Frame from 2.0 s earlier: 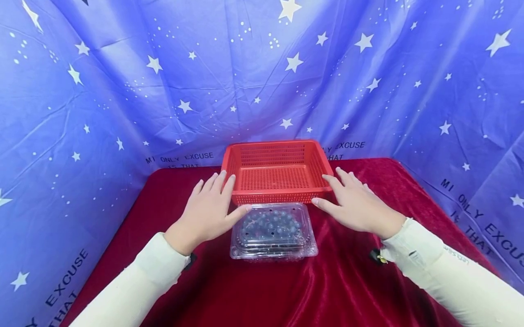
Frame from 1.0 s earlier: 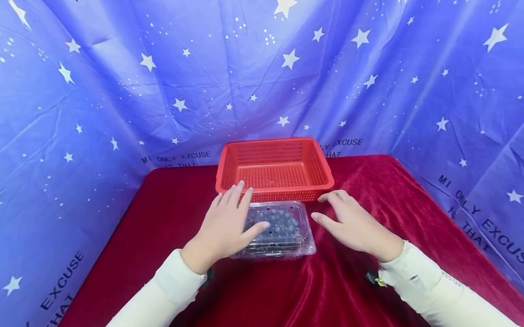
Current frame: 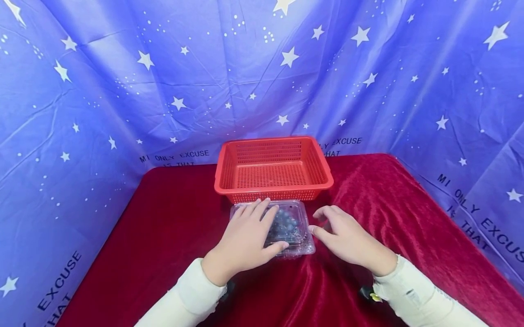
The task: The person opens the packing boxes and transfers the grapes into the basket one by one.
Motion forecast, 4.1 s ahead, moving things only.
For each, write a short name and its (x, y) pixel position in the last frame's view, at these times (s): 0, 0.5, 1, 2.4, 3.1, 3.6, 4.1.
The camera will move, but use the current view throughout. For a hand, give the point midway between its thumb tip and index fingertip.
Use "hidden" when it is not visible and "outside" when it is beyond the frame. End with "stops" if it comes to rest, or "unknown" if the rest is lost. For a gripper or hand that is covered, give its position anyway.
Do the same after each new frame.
left hand: (288, 226) (306, 236) (315, 248) (317, 252) stops
right hand: (318, 224) (321, 230) (321, 239) (322, 253) (325, 256) stops

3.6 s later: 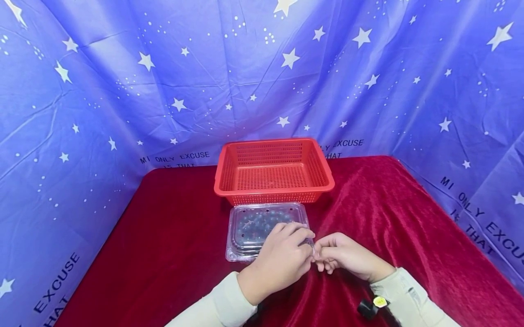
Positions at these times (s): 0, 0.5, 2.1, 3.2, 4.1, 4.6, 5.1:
left hand: (317, 256) (317, 256) (275, 255) (241, 258) (237, 256) (239, 253) (240, 250)

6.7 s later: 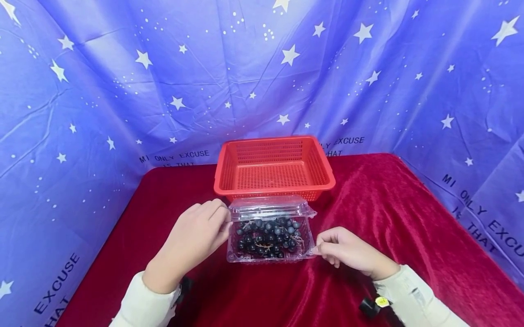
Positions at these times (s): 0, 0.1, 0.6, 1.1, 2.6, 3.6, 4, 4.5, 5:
left hand: (233, 221) (234, 218) (234, 207) (235, 199) (230, 184) stops
right hand: (329, 255) (329, 253) (325, 243) (320, 230) (310, 239) (308, 239) unknown

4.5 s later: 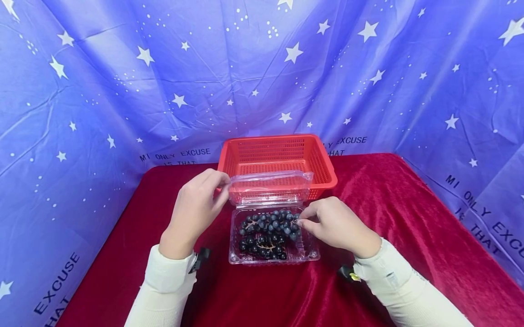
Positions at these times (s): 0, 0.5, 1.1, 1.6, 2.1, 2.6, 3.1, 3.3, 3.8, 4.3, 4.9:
bunch of dusty blue-black grapes: (273, 223) (279, 223) (289, 223) (299, 219) (305, 214) (311, 209) (318, 204) (320, 202) (326, 196) (331, 184) (329, 170)
right hand: (306, 225) (306, 218) (308, 212) (314, 205) (321, 199) (328, 193) (338, 189) (341, 187) (347, 179) (352, 164) (349, 146)

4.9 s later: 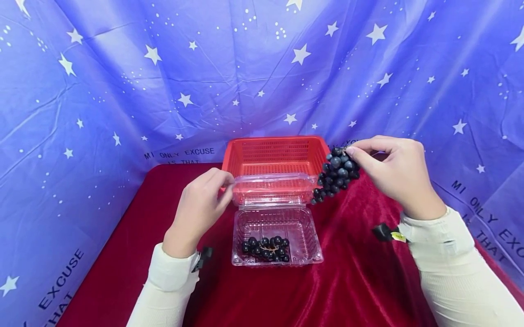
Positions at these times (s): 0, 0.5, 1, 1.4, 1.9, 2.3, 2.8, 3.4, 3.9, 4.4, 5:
bunch of dusty blue-black grapes: (337, 174) (333, 161) (319, 160) (315, 166) (309, 171) (308, 176) (308, 178) (306, 178) (305, 177) (311, 176) (311, 176)
right hand: (356, 150) (349, 136) (334, 140) (327, 148) (321, 157) (318, 165) (318, 169) (315, 177) (314, 178) (316, 173) (324, 171)

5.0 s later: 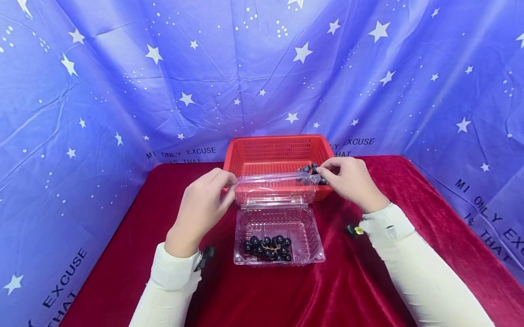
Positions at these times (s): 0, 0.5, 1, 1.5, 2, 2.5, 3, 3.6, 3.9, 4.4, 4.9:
right hand: (325, 171) (330, 174) (332, 181) (321, 202) (307, 219) (298, 236) (299, 252) stops

